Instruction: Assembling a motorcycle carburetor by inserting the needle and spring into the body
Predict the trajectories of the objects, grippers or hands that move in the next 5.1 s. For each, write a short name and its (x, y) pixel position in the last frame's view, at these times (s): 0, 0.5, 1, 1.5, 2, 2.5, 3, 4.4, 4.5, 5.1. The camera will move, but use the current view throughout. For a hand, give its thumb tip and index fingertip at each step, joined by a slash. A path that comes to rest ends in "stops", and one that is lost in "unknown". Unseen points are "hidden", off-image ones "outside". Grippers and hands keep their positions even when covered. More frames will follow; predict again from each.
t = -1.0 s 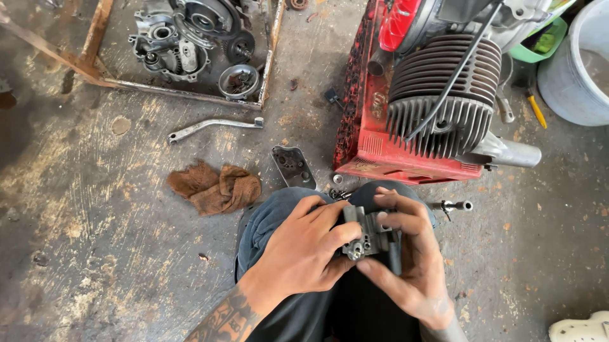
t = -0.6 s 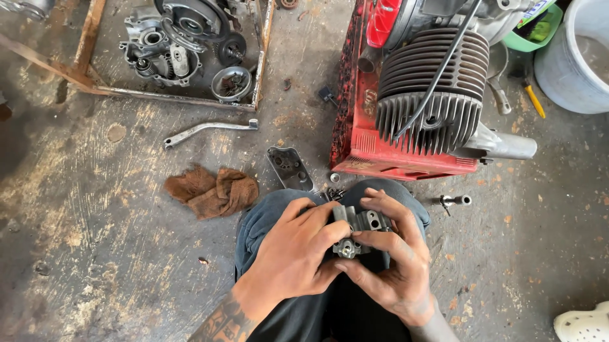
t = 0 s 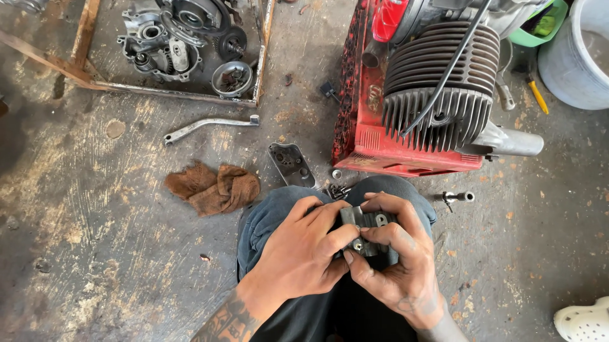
gray metal carburetor body: (366, 235) (367, 238) (367, 239) (377, 261) (359, 271) (361, 276) (314, 235) (291, 243) (291, 243) (286, 242)
left hand: (347, 259)/(353, 226) (348, 256)/(353, 229) (355, 255)/(352, 225) (387, 290)/(385, 241) (380, 290)/(364, 253) (392, 298)/(372, 257) (340, 249)/(319, 210) (321, 253)/(299, 231) stops
right hand: (350, 260)/(362, 239) (349, 262)/(367, 242) (347, 259)/(363, 239) (381, 278)/(392, 259) (365, 282)/(371, 265) (379, 286)/(383, 266) (327, 252)/(336, 224) (309, 265)/(315, 247) (309, 263)/(315, 248) (303, 261)/(314, 245)

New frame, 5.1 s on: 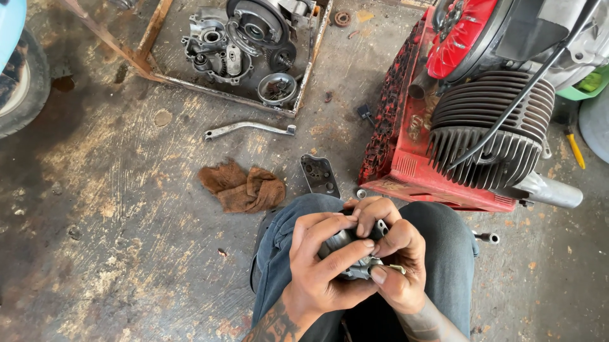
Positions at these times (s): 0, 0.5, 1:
left hand: (383, 267)/(371, 244) (386, 264)/(366, 246) (379, 255)/(355, 239)
right hand: (374, 271)/(384, 258) (375, 277)/(382, 252) (387, 274)/(378, 235)

